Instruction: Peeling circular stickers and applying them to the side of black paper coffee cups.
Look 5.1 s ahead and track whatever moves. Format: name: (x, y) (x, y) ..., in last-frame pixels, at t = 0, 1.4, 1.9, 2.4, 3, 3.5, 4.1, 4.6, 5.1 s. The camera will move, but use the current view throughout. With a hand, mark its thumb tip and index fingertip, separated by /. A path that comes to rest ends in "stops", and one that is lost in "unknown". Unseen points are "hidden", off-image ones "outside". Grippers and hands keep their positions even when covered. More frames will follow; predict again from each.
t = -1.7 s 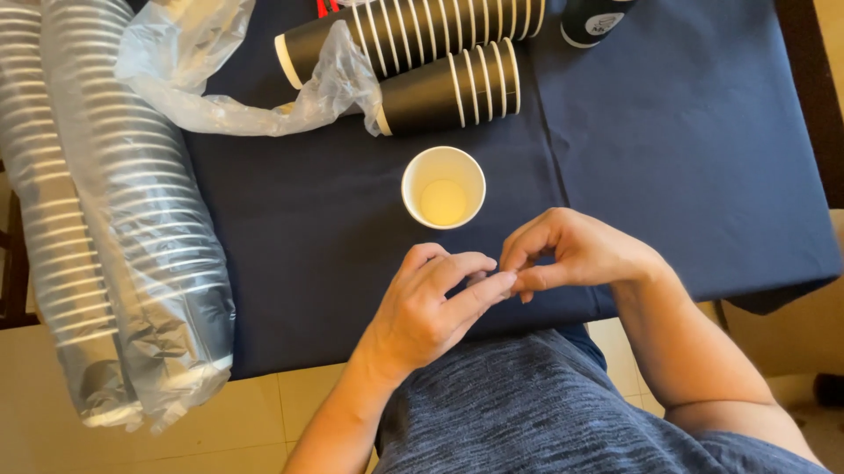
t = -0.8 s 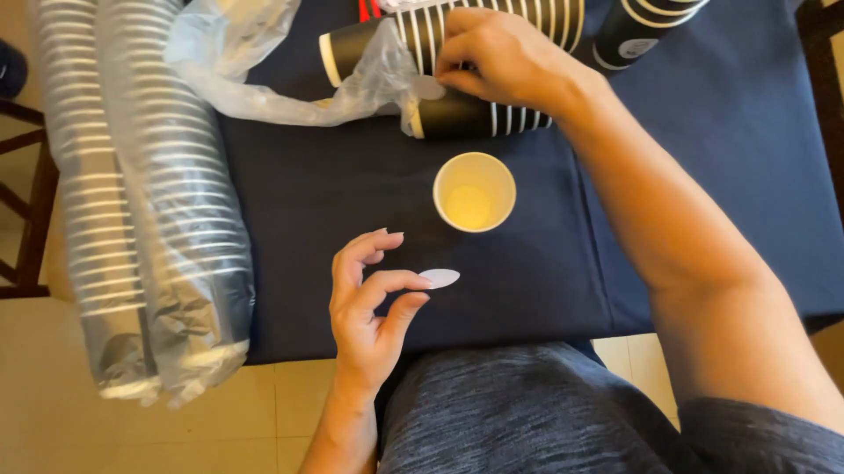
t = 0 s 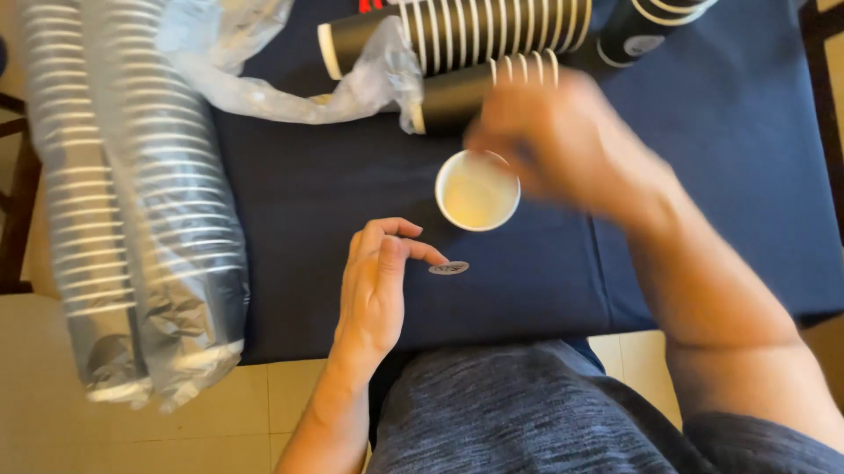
black paper coffee cup: (477, 191) (480, 198) (499, 214) (496, 217) (497, 224) (499, 226) (496, 226) (506, 228) (508, 240)
round white MC logo sticker: (448, 267) (539, 110) (594, 74) (518, 239) (507, 243) (509, 240) (507, 239) (513, 243) (516, 249)
left hand: (392, 237)/(443, 262) (487, 251)/(471, 160) (497, 233)/(486, 185) (484, 219)/(435, 159) (479, 220)/(456, 164) (492, 228)/(463, 167) (497, 231)/(462, 169) (504, 235)/(473, 171) (501, 238)/(480, 181)
right hand: (469, 147)/(491, 151) (489, 245)/(545, 131) (545, 211)/(586, 105) (536, 239)/(538, 244) (525, 241)/(530, 245) (525, 238)/(529, 243) (523, 236)/(528, 240) (529, 226)/(555, 196) (525, 257)/(522, 182)

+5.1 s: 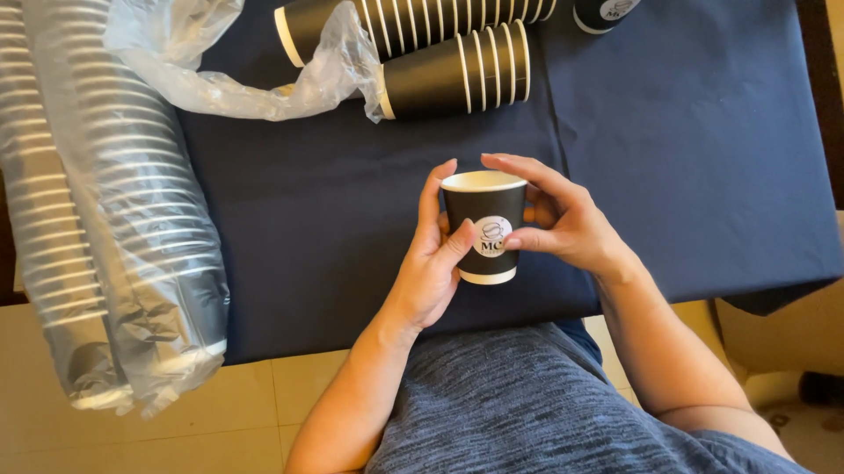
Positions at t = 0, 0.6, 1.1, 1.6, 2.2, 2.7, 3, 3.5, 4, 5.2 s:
black paper coffee cup: (484, 226) (491, 227) (495, 237) (495, 238) outside hidden hidden hidden hidden hidden
black paper coffee cup: (423, 82) (423, 82) (423, 82) (423, 82) (423, 82) (423, 82) (423, 82) (423, 82) (427, 103) (459, 193)
round white MC logo sticker: (492, 236) (499, 244) (505, 253) (501, 258) hidden hidden hidden hidden hidden hidden
short stack of black paper cups: (496, 67) (496, 67) (496, 67) (496, 67) (496, 67) (496, 67) (496, 67) (496, 67) (495, 96) (469, 90)
left hand: (474, 225)/(452, 167) (470, 225)/(464, 173) (472, 225)/(468, 175) (469, 231)/(465, 173) (457, 255)/(408, 185) (440, 245)/(415, 194) (438, 240)/(412, 191) (438, 231)/(426, 196) (452, 151)/(454, 64) (465, 239)/(448, 154)
right hand: (501, 244)/(495, 166) (478, 236)/(503, 183) (484, 282)/(487, 183) (509, 260)/(486, 205) (657, 30)/outside unknown

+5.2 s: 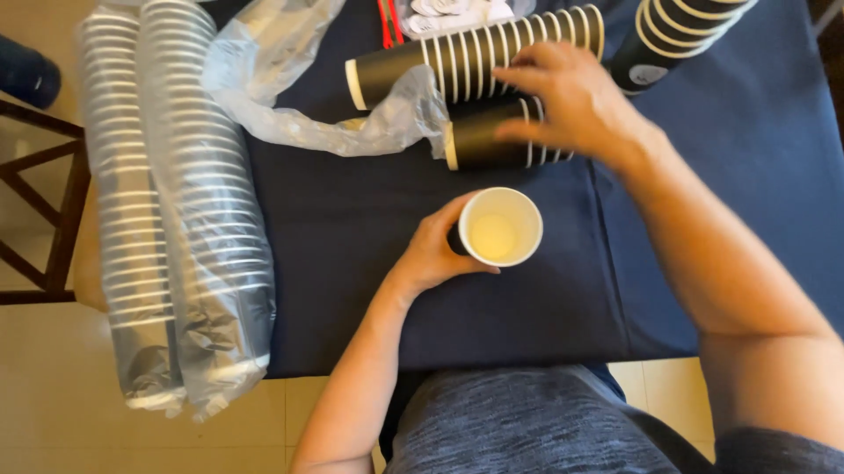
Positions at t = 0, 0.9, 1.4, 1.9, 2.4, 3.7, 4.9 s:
black paper coffee cup: (496, 228) (497, 229) (492, 222) (497, 210) (501, 204) stops
round white MC logo sticker: hidden hidden outside (566, 161) (544, 256) (510, 288) (516, 302)
left hand: (498, 271)/(486, 191) (497, 269)/(495, 201) (494, 263)/(486, 188) (502, 255)/(489, 178) (499, 248)/(468, 155) (519, 288)/(520, 265) (528, 301)/(528, 276)
right hand: (498, 132)/(493, 67) (450, 24)/outside outside/(477, 2) (555, 168)/(565, 142) (555, 248)/(558, 249) (534, 292)/(525, 288) (535, 308)/(530, 304)

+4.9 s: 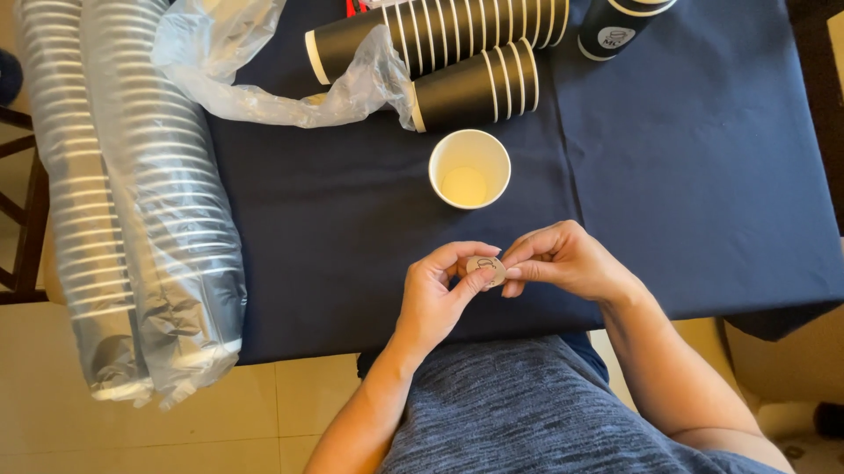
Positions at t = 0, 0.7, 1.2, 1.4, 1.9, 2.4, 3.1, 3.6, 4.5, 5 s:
round white MC logo sticker: (485, 271) (488, 275) (487, 272) (486, 269) (488, 269) (493, 273) (496, 281) (498, 283) (506, 282) (503, 276)
left hand: (497, 269)/(496, 245) (501, 274)/(501, 249) (500, 272)/(500, 249) (499, 268)/(498, 249) (503, 269)/(500, 250) (506, 274)/(503, 253) (507, 283)/(510, 259) (509, 284)/(512, 261) (510, 283)/(522, 277) (504, 282)/(503, 282)
right hand: (505, 276)/(500, 273) (508, 281)/(503, 277) (507, 279)/(502, 275) (506, 274)/(499, 272) (509, 273)/(502, 274) (515, 278)/(508, 281) (517, 285)/(513, 289) (518, 288)/(515, 293) (513, 281)/(514, 283) (513, 263)/(518, 266)

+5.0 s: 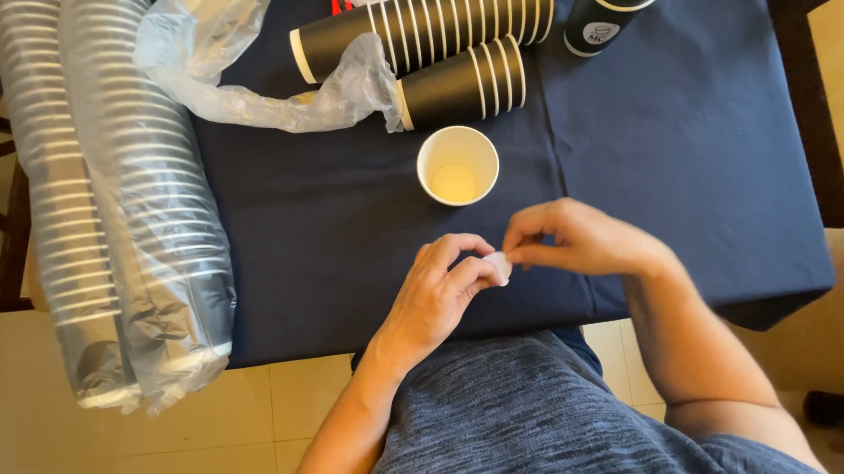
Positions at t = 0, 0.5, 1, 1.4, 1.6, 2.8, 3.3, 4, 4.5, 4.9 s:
black paper coffee cup: (458, 166) (458, 166) (458, 166) (458, 166) (458, 166) (462, 174) (462, 193) (458, 177) (454, 195) (456, 187)
round white MC logo sticker: (494, 273) (470, 268) (474, 266) (475, 252) (482, 249) (522, 157) (490, 206) (508, 234) (510, 241) (508, 210)
round translucent sticker backing: (498, 263) (442, 73) hidden hidden hidden hidden hidden hidden hidden hidden
left hand: (496, 278)/(495, 279) (458, 276)/(463, 275) (393, 242)/(458, 266) (391, 239)/(460, 255) (403, 235)/(468, 250) (471, 205)/(441, 143) (465, 213)/(448, 145) (459, 211)/(436, 154) (467, 238)/(447, 168) (472, 209)/(434, 153)
right hand: (505, 260)/(510, 262) (463, 65)/(469, 62) (383, 80)/(395, 75) (436, 68)/(432, 67) (487, 235)/(493, 224) (539, 182)/(529, 172) (503, 209)/(506, 207) (518, 233)/(517, 232) (516, 236)/(515, 238) (518, 211)/(520, 217)

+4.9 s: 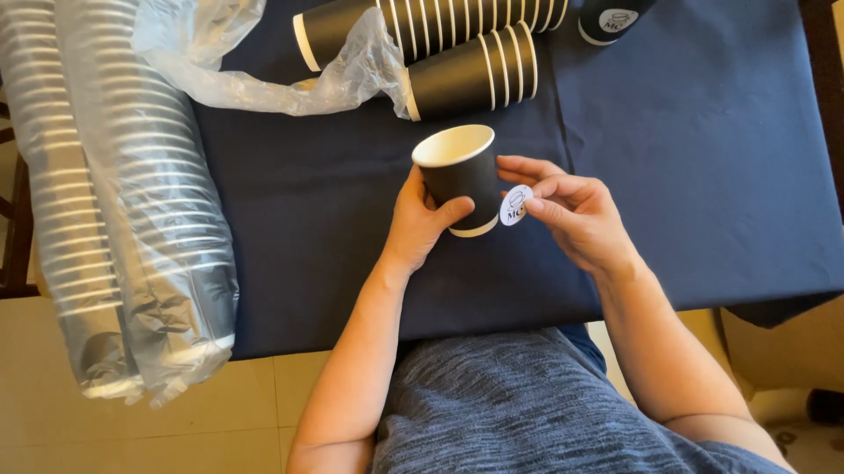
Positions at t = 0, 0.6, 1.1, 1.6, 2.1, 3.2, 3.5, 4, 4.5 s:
black paper coffee cup: (462, 179) (473, 176) (477, 176) (476, 175) (476, 175) (479, 177) (481, 180) (482, 182) (495, 194)
round white MC logo sticker: (516, 204) (485, 197) (486, 192) (485, 191) (485, 190) (486, 194) (488, 198) (488, 198) (497, 205)
left hand: (478, 202)/(440, 144) (461, 178)/(437, 123) (456, 176)/(443, 127) (471, 180)/(443, 129) (478, 177)/(443, 130) (473, 176)/(449, 132) (468, 174)/(452, 134) (464, 170)/(455, 136) (467, 178)/(463, 147)
right hand: (526, 205)/(527, 212) (504, 199)/(504, 195) (499, 193)/(500, 192) (498, 193)/(500, 192) (497, 193)/(497, 189) (502, 178)/(519, 194) (501, 187)/(520, 192) (488, 208)/(524, 183) (501, 196)/(525, 125)

